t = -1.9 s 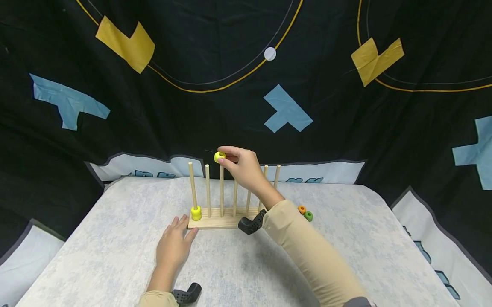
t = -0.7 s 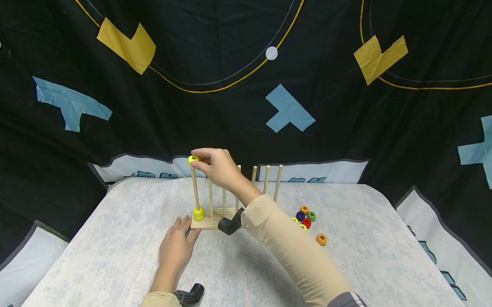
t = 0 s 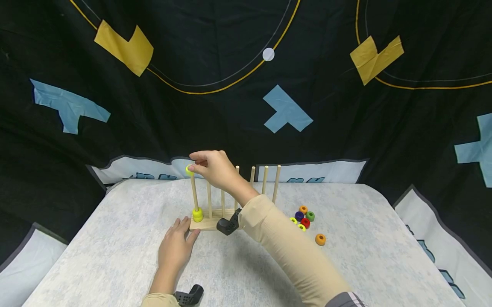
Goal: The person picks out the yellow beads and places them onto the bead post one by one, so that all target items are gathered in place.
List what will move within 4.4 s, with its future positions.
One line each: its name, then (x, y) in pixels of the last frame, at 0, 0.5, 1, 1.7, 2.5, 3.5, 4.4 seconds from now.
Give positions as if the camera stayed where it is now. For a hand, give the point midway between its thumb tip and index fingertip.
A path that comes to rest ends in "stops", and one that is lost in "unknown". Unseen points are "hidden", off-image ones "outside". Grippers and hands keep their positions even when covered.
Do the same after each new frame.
yellow bead: (190, 170) (197, 207) stops
right hand: (185, 164) (186, 164) (198, 176) (221, 213) (262, 226) (296, 231) (294, 235)

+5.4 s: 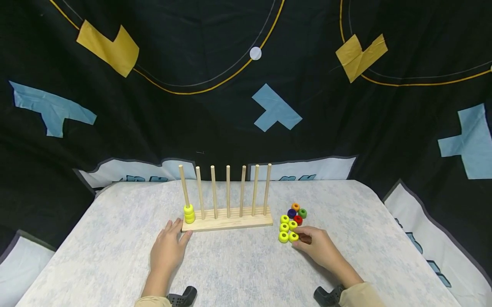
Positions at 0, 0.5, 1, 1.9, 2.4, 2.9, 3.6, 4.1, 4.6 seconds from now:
yellow bead: (294, 237) (294, 237) (294, 234) (266, 227) (247, 221) (230, 214) (224, 187) (223, 164) (213, 157)
right hand: (285, 235) (284, 235) (284, 233) (258, 228) (239, 221) (223, 215) (216, 188) (216, 164) (207, 157)

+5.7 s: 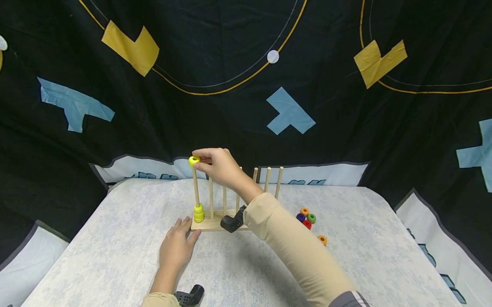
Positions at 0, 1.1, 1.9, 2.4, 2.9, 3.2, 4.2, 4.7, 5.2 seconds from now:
yellow bead: (194, 160) (198, 203) stops
right hand: (189, 162) (200, 179) (226, 225) (248, 229) (273, 224) (280, 233) (283, 238) stops

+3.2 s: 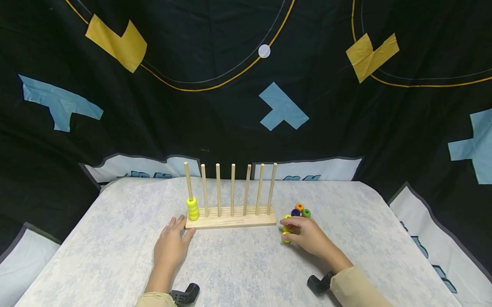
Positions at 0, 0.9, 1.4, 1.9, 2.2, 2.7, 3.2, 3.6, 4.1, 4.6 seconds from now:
yellow bead: (286, 238) (288, 236) (288, 238) (289, 239) (289, 240) (289, 239) (279, 231) (264, 227) (251, 220) (242, 201)
right hand: (274, 229) (278, 234) (278, 235) (279, 237) (278, 239) (278, 237) (268, 230) (255, 226) (242, 219) (232, 200)

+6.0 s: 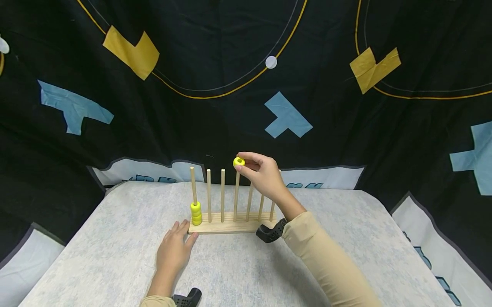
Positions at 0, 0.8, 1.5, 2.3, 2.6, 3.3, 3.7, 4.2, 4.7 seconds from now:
yellow bead: (238, 162) (221, 157) (197, 159) (192, 167) (193, 180) (195, 200) stops
right hand: (231, 162) (213, 158) (189, 160) (184, 166) (184, 167) (194, 167) (206, 175) (213, 193) (230, 214)

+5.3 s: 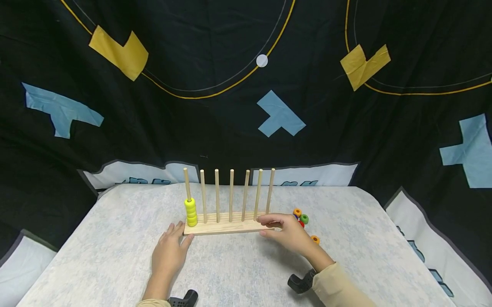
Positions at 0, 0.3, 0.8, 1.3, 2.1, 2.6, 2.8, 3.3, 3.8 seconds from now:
right hand: (253, 225) (270, 218) (281, 222) (285, 226) (285, 228) (286, 229) stops

